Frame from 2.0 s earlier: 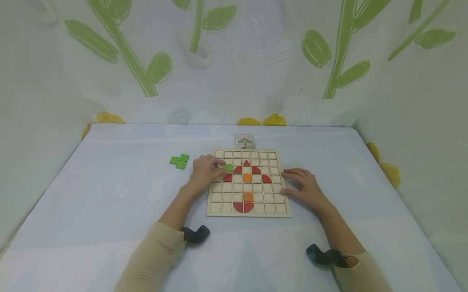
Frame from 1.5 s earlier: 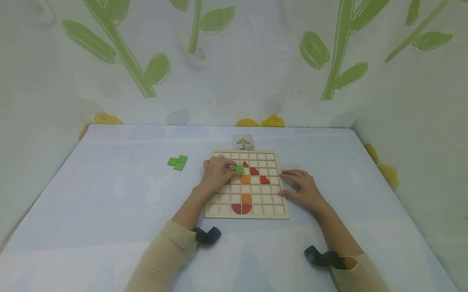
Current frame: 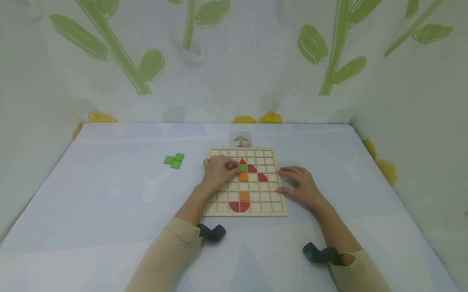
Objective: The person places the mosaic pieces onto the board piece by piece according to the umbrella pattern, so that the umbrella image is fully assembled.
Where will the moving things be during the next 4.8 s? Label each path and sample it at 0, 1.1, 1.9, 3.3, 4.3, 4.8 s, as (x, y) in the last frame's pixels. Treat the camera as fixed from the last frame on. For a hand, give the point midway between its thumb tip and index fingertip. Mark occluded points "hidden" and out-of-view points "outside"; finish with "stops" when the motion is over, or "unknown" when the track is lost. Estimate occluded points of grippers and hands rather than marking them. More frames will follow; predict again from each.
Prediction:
green square tile: (176, 164) (176, 164) (176, 164) (186, 168) (213, 169) (228, 170)
left hand: (238, 168) (206, 167) (174, 165) (183, 168) (211, 170) (227, 172)

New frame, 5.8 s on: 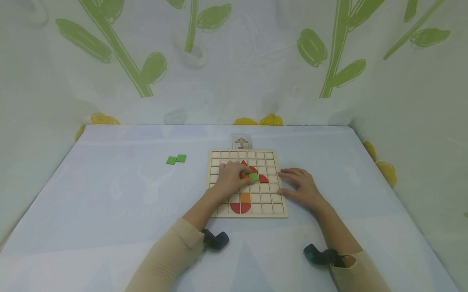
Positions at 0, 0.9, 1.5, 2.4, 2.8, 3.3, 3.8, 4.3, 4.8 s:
left hand: (253, 177) (251, 178) (244, 176) (220, 172) (208, 169) (195, 164) (183, 157) (185, 159) (188, 162)

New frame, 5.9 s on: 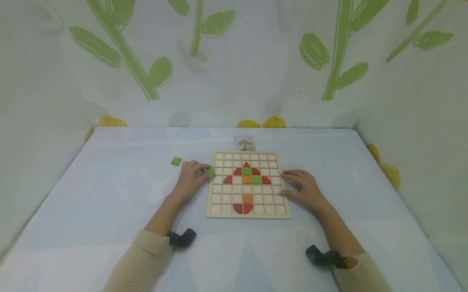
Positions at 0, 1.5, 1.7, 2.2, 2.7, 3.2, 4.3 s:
green square tile: (210, 171) (246, 186) stops
left hand: (211, 172) (248, 187) (247, 188) (247, 189) (244, 186) (230, 178) (191, 164)

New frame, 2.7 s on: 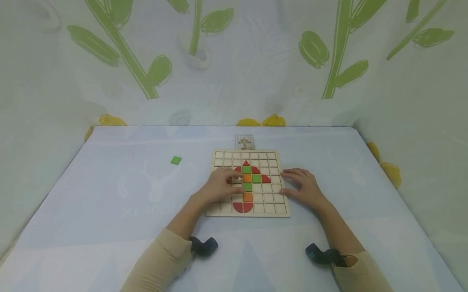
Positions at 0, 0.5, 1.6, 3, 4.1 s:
green square tile: (176, 161) (176, 161) (176, 161) (180, 165) (203, 170)
left hand: (243, 185) (230, 177) (191, 163) (179, 163) (202, 171)

